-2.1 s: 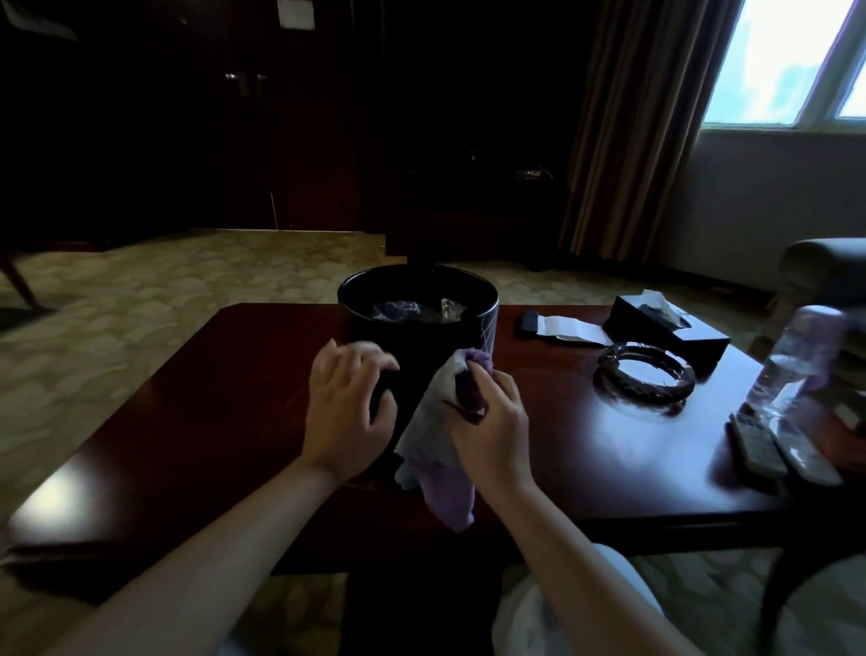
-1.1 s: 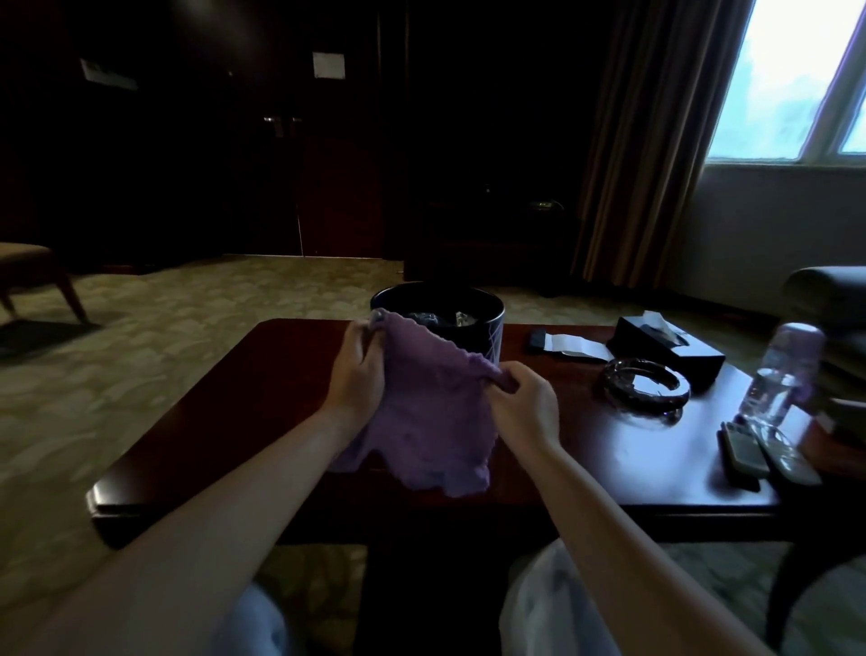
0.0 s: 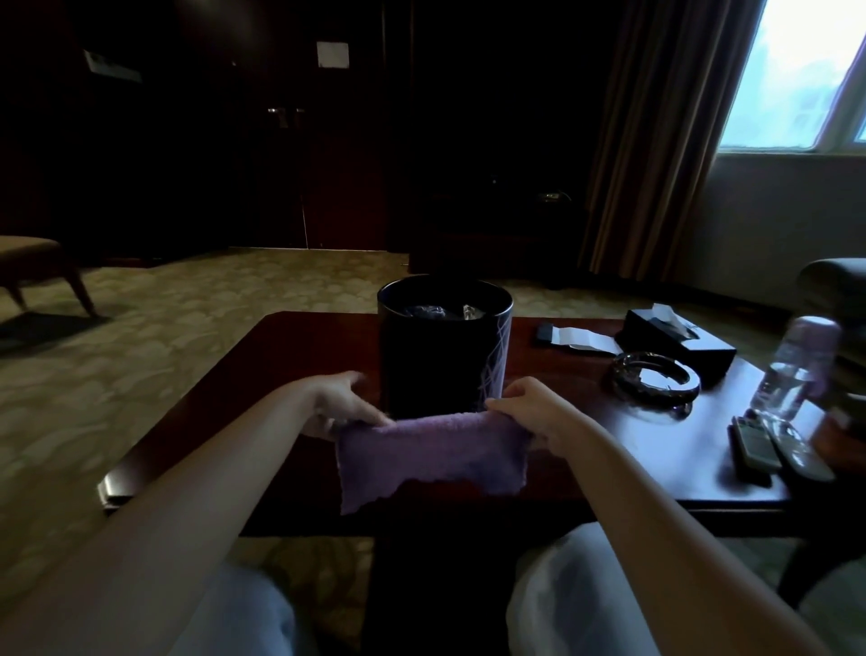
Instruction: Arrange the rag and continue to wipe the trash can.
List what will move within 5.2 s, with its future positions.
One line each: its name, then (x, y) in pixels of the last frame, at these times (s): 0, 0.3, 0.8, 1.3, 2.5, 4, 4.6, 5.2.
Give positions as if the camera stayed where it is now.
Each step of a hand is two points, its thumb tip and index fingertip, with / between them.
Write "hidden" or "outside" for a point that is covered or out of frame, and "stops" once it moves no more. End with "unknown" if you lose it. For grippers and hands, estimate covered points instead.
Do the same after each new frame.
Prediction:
purple cleaning rag: (433, 453) (434, 460) (432, 442) (433, 432) (436, 436) (455, 395) (478, 387) (497, 377)
left hand: (393, 425)/(368, 381) (363, 436)/(351, 391) (324, 415)/(358, 389) (356, 433)/(363, 418) (420, 393)/(433, 364) (432, 401)/(442, 377) (454, 394)/(467, 366) (482, 389)/(484, 352)
right hand: (482, 398)/(494, 400) (473, 413)/(475, 410) (486, 404)/(486, 404) (497, 405)/(500, 401) (434, 394)/(430, 400) (481, 403)/(475, 385) (492, 379)/(478, 382) (501, 388)/(525, 370)

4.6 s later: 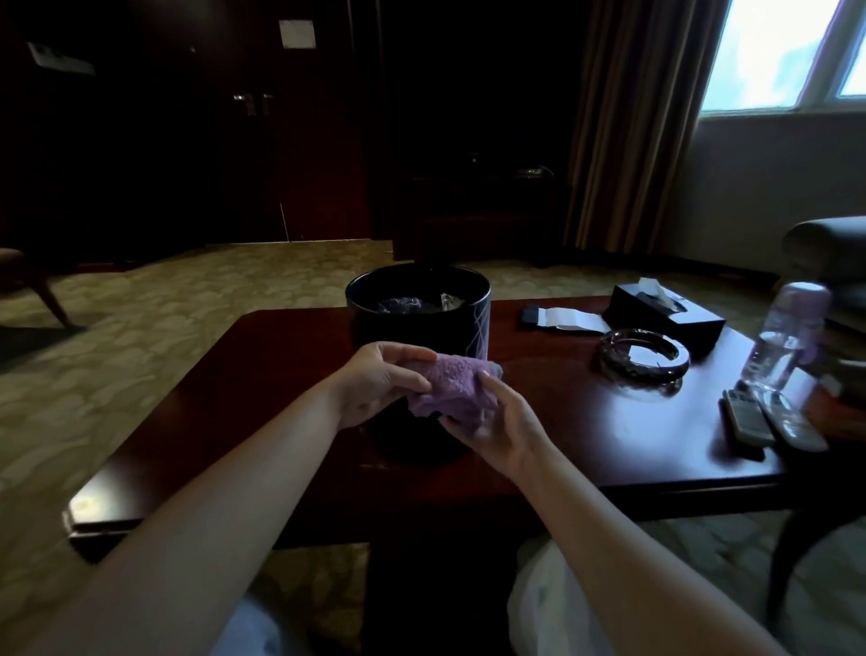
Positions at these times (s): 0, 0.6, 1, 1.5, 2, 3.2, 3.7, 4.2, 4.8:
purple cleaning rag: (453, 384) (474, 372) (462, 388) (468, 389) (488, 371) (476, 355) (476, 331) (465, 385) (465, 419)
left hand: (428, 394)/(440, 363) (459, 386)/(458, 346) (450, 377)/(449, 338) (444, 370)/(448, 366) (447, 375)/(468, 370) (439, 314)/(443, 310) (443, 313)/(444, 312) stops
right hand: (468, 375)/(455, 378) (480, 382)/(503, 362) (453, 387)/(467, 378) (484, 348)/(445, 371) (475, 377)/(499, 360) (472, 364)/(478, 337) (482, 343)/(489, 316) (464, 401)/(460, 375) (461, 425)/(461, 406)

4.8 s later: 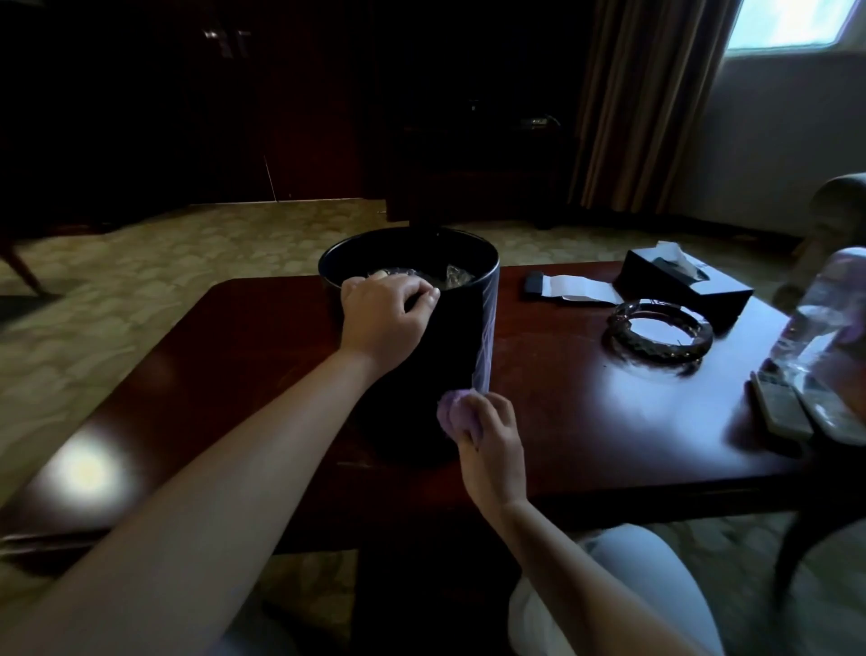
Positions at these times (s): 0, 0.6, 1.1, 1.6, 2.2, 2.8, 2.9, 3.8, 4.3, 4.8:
purple cleaning rag: (459, 414) (454, 453) (463, 448) (449, 456) (416, 463) (457, 452) (463, 451) (458, 447) (464, 446) (471, 441)
left hand: (433, 283)/(433, 293) (434, 284)/(434, 298) (433, 286)/(432, 297) (437, 284)/(431, 301) (443, 280)/(436, 290) (442, 282)/(437, 295) (436, 284)/(431, 300) (408, 286)/(404, 319) stops
right hand: (455, 421)/(454, 399) (458, 460)/(447, 442) (463, 453)/(459, 437) (447, 460)/(443, 449) (414, 465)/(418, 451) (458, 454)/(457, 441) (463, 458)/(461, 444) (463, 455)/(455, 441) (466, 453)/(461, 440) (469, 441)/(483, 432)

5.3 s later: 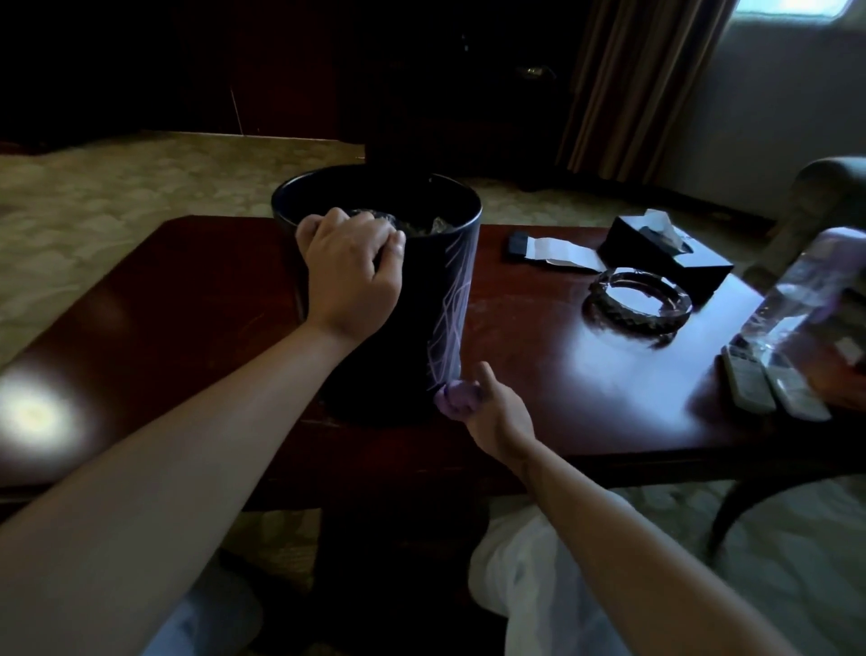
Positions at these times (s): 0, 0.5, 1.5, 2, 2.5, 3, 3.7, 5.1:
purple cleaning rag: (457, 399) (447, 398) (422, 374) (434, 321) (431, 309) (453, 243) (454, 281) (395, 357)
black round trash can: (382, 293) (380, 296) (372, 296) (372, 293) (371, 294) (377, 298) (378, 302) (361, 311)
left hand: (386, 228)/(380, 264) (386, 231)/(380, 263) (373, 229)/(367, 264) (372, 227)/(370, 261) (367, 227)/(370, 263) (362, 225)/(366, 263) (371, 230)/(354, 270) (336, 237)/(302, 268)
right hand: (461, 399)/(461, 387) (455, 407)/(455, 398) (410, 368)/(430, 364) (417, 333)/(443, 313) (411, 322)/(437, 293) (446, 249)/(468, 235) (446, 302)/(465, 275) (388, 369)/(406, 330)

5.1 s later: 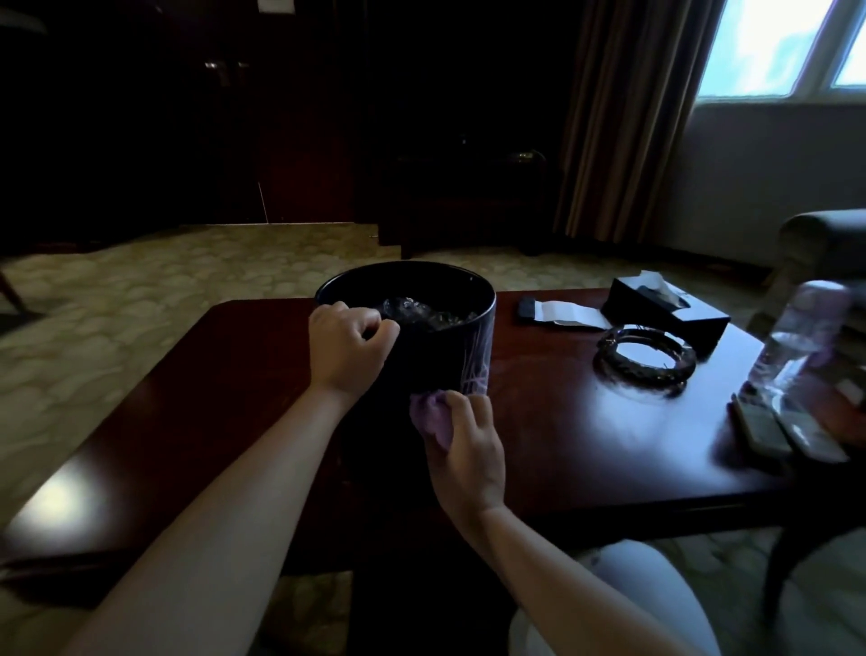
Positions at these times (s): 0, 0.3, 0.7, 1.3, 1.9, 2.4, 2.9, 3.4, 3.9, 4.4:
purple cleaning rag: (432, 417) (440, 393) (441, 397) (446, 415) (443, 474) (447, 492) (430, 499) (429, 496) (410, 501) (391, 506)
left hand: (383, 321)/(359, 348) (383, 320)/(360, 345) (384, 321)/(362, 347) (414, 308)/(402, 348) (413, 318)/(398, 352) (412, 320)/(399, 351) (410, 320)/(401, 350) (411, 320)/(400, 352) (421, 327)/(420, 322) (425, 324)/(422, 325)
right hand: (425, 429)/(440, 393) (432, 403)/(450, 372) (435, 407)/(451, 375) (441, 424)/(454, 397) (434, 476)/(442, 460) (444, 495)/(446, 480) (432, 501)/(435, 492) (428, 497)/(438, 484) (411, 512)/(422, 492) (392, 499)/(400, 493)

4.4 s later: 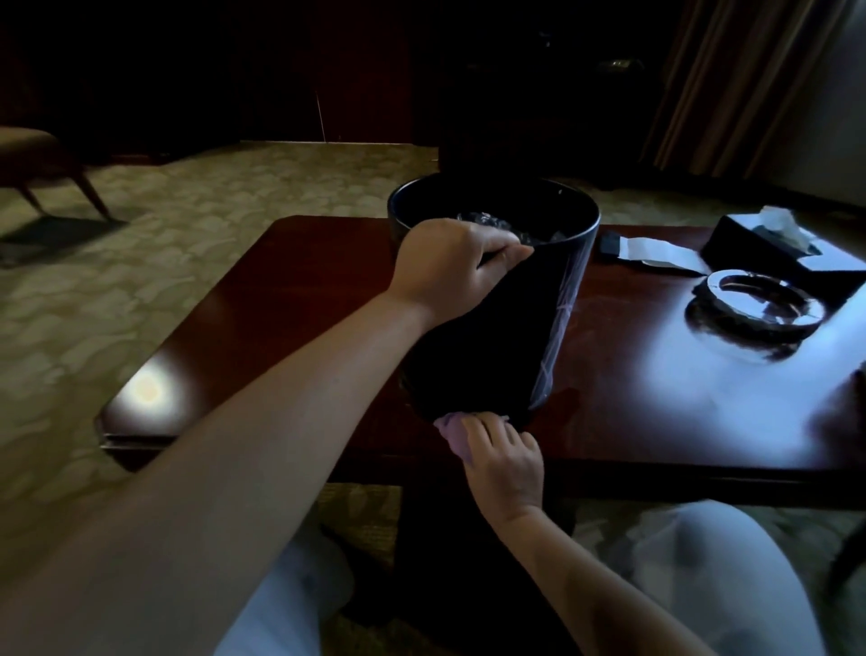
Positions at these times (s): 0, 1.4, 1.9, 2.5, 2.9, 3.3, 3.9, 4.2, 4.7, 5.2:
purple cleaning rag: (457, 433) (458, 429) (486, 428) (457, 430) (509, 429) (534, 385) (532, 285) (549, 250) (546, 274) (545, 299)
left hand: (530, 235)/(520, 239) (534, 236)/(521, 246) (534, 232)/(520, 251) (530, 233)/(517, 256) (529, 235)/(515, 261) (517, 215)/(476, 263) (489, 224)/(460, 262) (486, 224)/(462, 265) (491, 224)/(467, 265) (492, 220)/(467, 267)
right hand: (459, 426)/(467, 421) (450, 420)/(454, 425) (470, 421)/(480, 427) (446, 424)/(453, 432) (492, 421)/(501, 422) (528, 382)/(539, 365) (525, 279)/(538, 267) (539, 261)/(559, 240) (542, 280)/(551, 277) (542, 286)/(552, 298)

